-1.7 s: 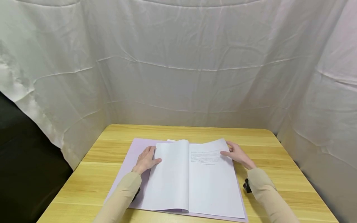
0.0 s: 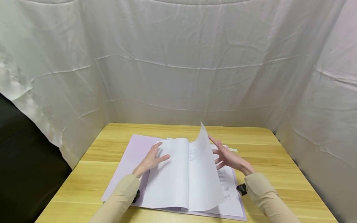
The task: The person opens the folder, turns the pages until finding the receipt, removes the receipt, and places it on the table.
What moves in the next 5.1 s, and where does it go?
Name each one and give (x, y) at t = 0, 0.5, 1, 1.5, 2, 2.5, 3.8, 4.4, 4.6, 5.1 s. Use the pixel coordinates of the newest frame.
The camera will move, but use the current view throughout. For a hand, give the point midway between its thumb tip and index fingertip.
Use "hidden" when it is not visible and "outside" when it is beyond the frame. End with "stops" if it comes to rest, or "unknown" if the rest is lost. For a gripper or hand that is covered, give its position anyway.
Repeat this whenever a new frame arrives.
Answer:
white page with short paragraph: (205, 172) (201, 171) (195, 169) (185, 167) (181, 166) (180, 168) (167, 173) stops
left hand: (166, 149) (172, 146) (176, 144) (176, 141) (174, 142) (171, 147) (158, 153) stops
right hand: (214, 138) (208, 138) (204, 139) (201, 140) (201, 142) (204, 143) (220, 148) stops

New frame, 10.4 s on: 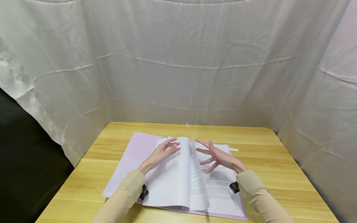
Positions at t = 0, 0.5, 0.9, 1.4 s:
white printed page: (196, 171) (185, 168) (182, 167) (176, 169)
left hand: (178, 143) (176, 142) (175, 145) (169, 147)

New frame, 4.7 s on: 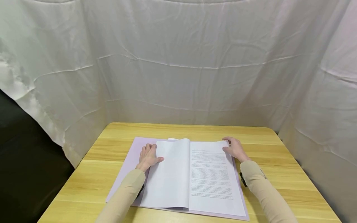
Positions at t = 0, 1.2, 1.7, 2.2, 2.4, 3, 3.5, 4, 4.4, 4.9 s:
white printed page: (213, 177) (213, 175) (214, 174) (213, 172) (212, 171) (202, 171) (191, 169) (182, 168) (176, 170) (171, 171)
left hand: (161, 152) (161, 152) (162, 151) (164, 149) (164, 149) (166, 145) (172, 144) (173, 144) (171, 146) (164, 147)
right hand: (224, 144) (219, 146) (219, 144) (218, 140) (217, 141) (211, 134) (206, 135) (206, 137) (210, 143) (217, 150)

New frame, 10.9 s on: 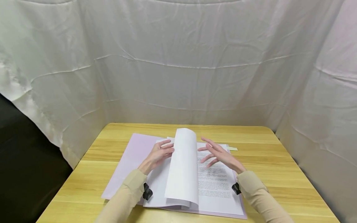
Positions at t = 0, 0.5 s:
white printed page with heading: (183, 167) (175, 169)
left hand: (174, 145) (166, 146)
right hand: (204, 143) (211, 150)

